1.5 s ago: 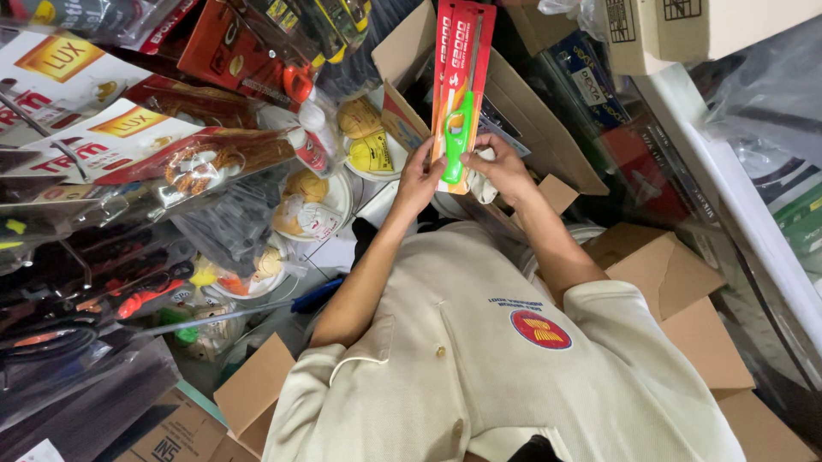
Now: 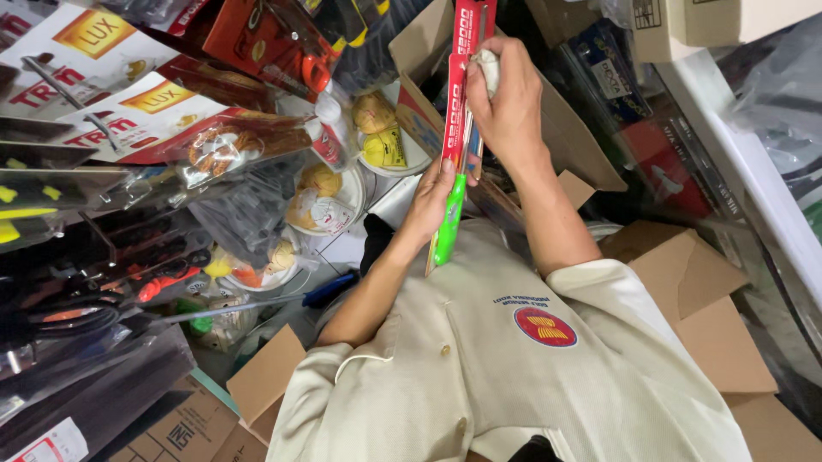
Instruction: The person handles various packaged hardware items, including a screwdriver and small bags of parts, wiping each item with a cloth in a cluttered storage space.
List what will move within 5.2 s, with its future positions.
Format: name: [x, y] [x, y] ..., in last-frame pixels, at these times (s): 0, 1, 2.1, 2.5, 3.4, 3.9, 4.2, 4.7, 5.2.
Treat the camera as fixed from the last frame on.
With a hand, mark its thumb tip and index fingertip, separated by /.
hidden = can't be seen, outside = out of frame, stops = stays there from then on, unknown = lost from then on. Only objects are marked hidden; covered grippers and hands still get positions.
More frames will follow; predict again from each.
green utility lighter in red blister pack: [452, 141] [434, 161] [404, 148] [406, 152] [372, 141] [398, 181] [426, 174] [449, 169] [450, 159]
off-white wiping cloth: [487, 69] [459, 126] [440, 205] [448, 208] [449, 210] [475, 177] [436, 113] [495, 142] [490, 149]
left hand: [448, 160]/[473, 158] [410, 152]/[441, 145] [379, 122]/[425, 119] [380, 123]/[426, 122] [345, 127]/[377, 110] [370, 152]/[402, 145] [413, 160]/[442, 154] [433, 172]/[469, 166] [444, 173]/[418, 136]
right hand: [472, 67]/[483, 50] [456, 129]/[460, 100] [450, 218]/[431, 196] [451, 215]/[433, 192] [449, 228]/[443, 206] [477, 162]/[467, 142] [439, 120]/[430, 95] [480, 88]/[475, 94] [479, 101]/[482, 110]

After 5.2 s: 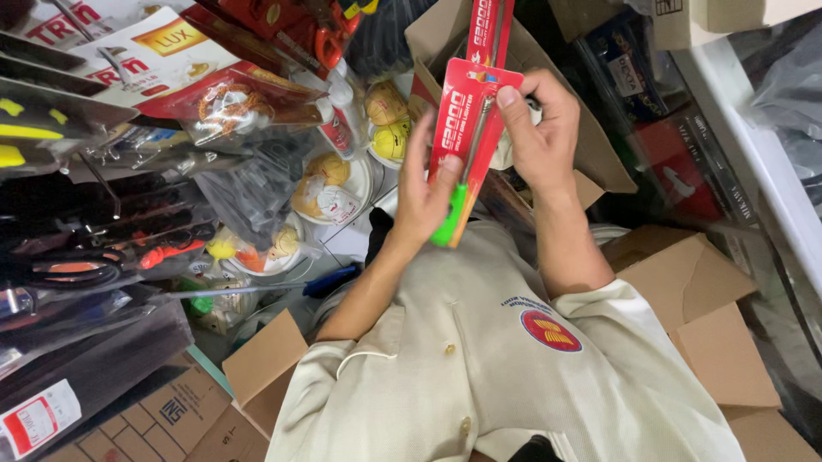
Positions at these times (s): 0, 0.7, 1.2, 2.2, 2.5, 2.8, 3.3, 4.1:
green utility lighter in red blister pack: [467, 148] [437, 184] [429, 173] [419, 190] [409, 197] [405, 198] [392, 198] [353, 210]
off-white wiping cloth: [510, 139] [451, 119] [457, 170] [450, 241] [446, 212] [467, 215] [502, 243] [488, 254]
left hand: [460, 161]/[436, 123] [422, 161]/[437, 126] [403, 138]/[433, 114] [378, 141]/[418, 133] [361, 162]/[392, 148] [354, 167]/[384, 151] [335, 183]/[362, 158] [276, 206]/[243, 185]
right hand: [502, 88]/[504, 99] [444, 140]/[465, 82] [467, 173]/[446, 150] [468, 251]/[434, 245] [469, 215]/[439, 205] [489, 218]/[457, 208] [492, 224]/[488, 226] [470, 226]/[464, 231]

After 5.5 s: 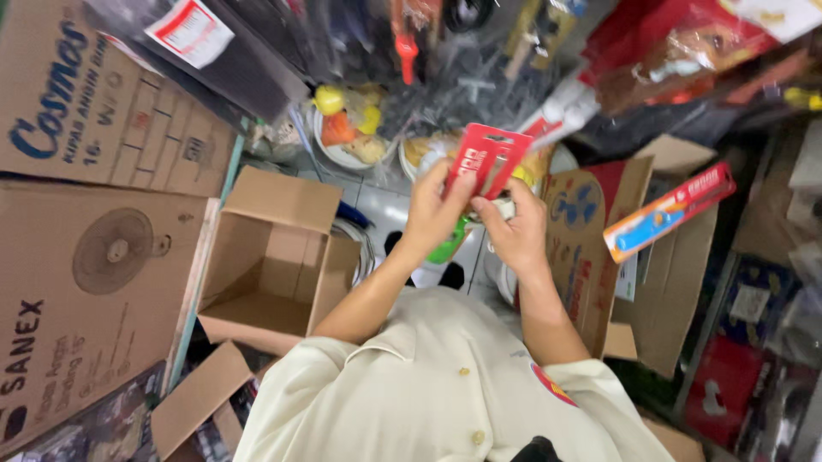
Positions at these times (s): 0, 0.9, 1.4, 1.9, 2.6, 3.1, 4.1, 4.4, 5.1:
green utility lighter in red blister pack: [475, 184] [415, 60] [420, 28] [421, 3] [345, 16] stops
blue utility lighter in red blister pack: [668, 213] [668, 213] [668, 213] [668, 213] [668, 213] [668, 213] [668, 213] [821, 259] outside
off-white wiping cloth: [501, 209] hidden hidden [441, 90] [448, 147] [472, 182] [704, 323] [687, 288] [685, 314]
left hand: [468, 177]/[466, 175] [405, 91]/[372, 33] [407, 61]/outside [415, 62]/[387, 1] [431, 144]/[432, 111] [469, 182]/[477, 149] [663, 285]/[675, 267] [658, 267]/[670, 248] [753, 243]/[763, 263]
right hand: [477, 199]/[487, 183] [426, 151]/[442, 63] [425, 120]/[446, 25] [423, 86]/outside [442, 130]/[440, 114] [472, 181]/[486, 154] [725, 309]/[721, 307] [686, 267]/[683, 267] [674, 300]/[677, 293]

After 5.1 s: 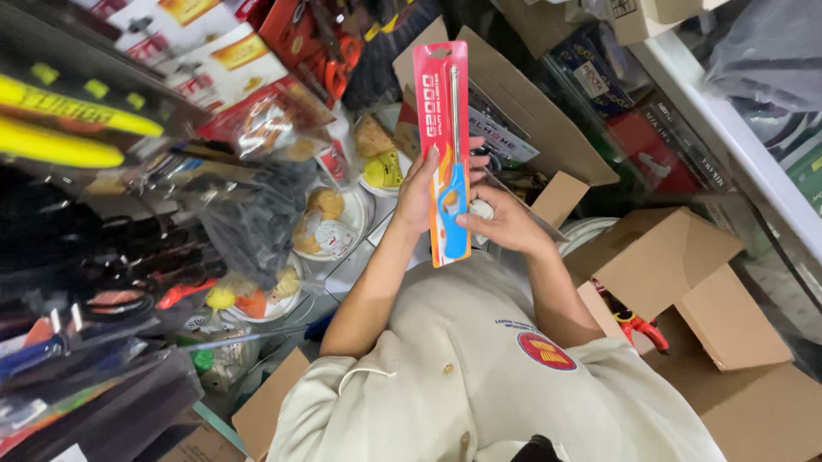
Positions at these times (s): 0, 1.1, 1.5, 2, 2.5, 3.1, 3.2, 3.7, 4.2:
blue utility lighter in red blister pack: [444, 157] [380, 281] [383, 294] [380, 299] [373, 314] [377, 311] [376, 310] [383, 319] [378, 327]
off-white wiping cloth: [480, 216] [375, 248] [425, 241] [398, 289] [418, 292] [406, 289] [405, 288] [421, 271] [412, 263]
left hand: [430, 146]/[463, 133] [373, 295]/[394, 259] [372, 305]/[403, 276] [372, 321]/[398, 281] [362, 337]/[393, 295] [374, 333]/[391, 287] [374, 329]/[391, 287] [364, 325]/[404, 298] [361, 321]/[406, 298]
right hand: [461, 221]/[461, 208] [373, 254]/[374, 238] [422, 230]/[420, 222] [382, 289]/[378, 271] [398, 286]/[402, 271] [381, 282]/[380, 268] [379, 279]/[378, 269] [391, 263]/[393, 249] [381, 256]/[376, 247]

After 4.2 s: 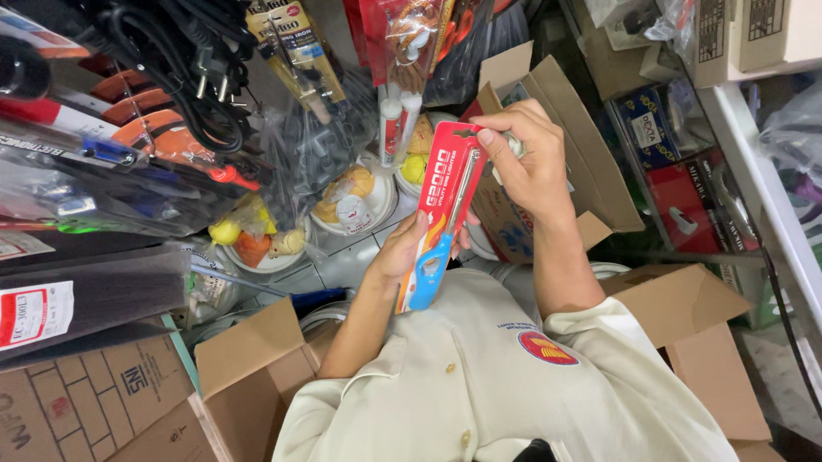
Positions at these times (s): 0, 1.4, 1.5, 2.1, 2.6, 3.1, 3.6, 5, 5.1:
blue utility lighter in red blister pack: [441, 216] [417, 197] [430, 205] [387, 191] [387, 176] [382, 188] [378, 188] [346, 185] [341, 185]
off-white wiping cloth: [507, 149] [483, 147] [477, 124] [426, 215] [404, 184] [441, 215] [444, 242] [435, 220] [437, 224]
left hand: [421, 210]/[465, 210] [402, 195]/[433, 186] [409, 198]/[438, 190] [356, 185]/[387, 155] [373, 175]/[394, 159] [355, 175]/[388, 159] [344, 175]/[375, 152] [308, 177]/[329, 149] [303, 181]/[327, 152]
right hand: [481, 132]/[478, 123] [491, 157]/[498, 126] [477, 147]/[497, 104] [439, 223]/[422, 195] [408, 231]/[392, 197] [453, 217]/[436, 195] [457, 251]/[439, 235] [452, 256]/[432, 222] [448, 266]/[429, 237]

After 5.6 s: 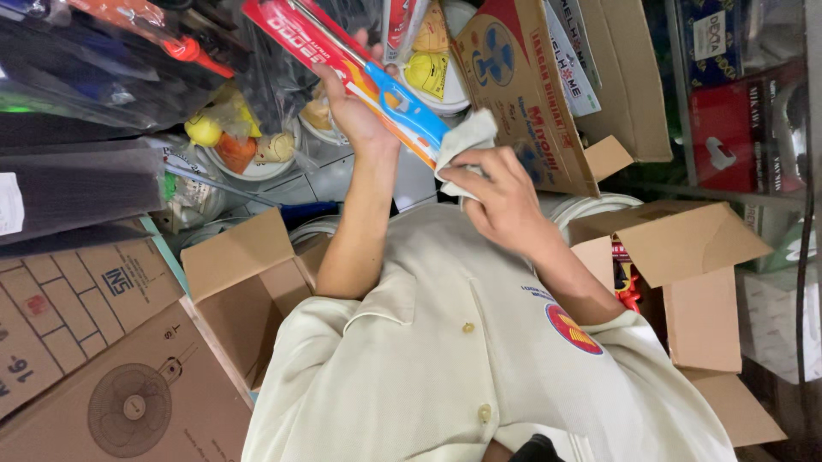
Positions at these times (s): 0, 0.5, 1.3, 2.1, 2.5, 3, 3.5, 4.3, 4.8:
blue utility lighter in red blister pack: [357, 80] [367, 95] [414, 90] [412, 137] [410, 123] [401, 87] [405, 89] [402, 80] [400, 100]
off-white wiping cloth: [465, 149] [469, 144] [553, 128] [420, 146] [485, 176] [435, 151] [436, 178] [483, 194] [538, 131]
left hand: [311, 72]/[342, 38] [331, 78]/[346, 60] [408, 81]/[439, 61] [394, 109]/[427, 89] [387, 96]/[422, 83] [379, 61]/[407, 52] [375, 63]/[403, 54] [354, 75]/[363, 43] [366, 95]/[439, 81]
right hand: [484, 194]/[458, 172] [455, 181]/[466, 137] [575, 133]/[574, 88] [437, 192]/[415, 157] [492, 177]/[486, 153] [430, 222]/[432, 160] [454, 199]/[440, 186] [463, 187]/[463, 173] [555, 134]/[557, 95]

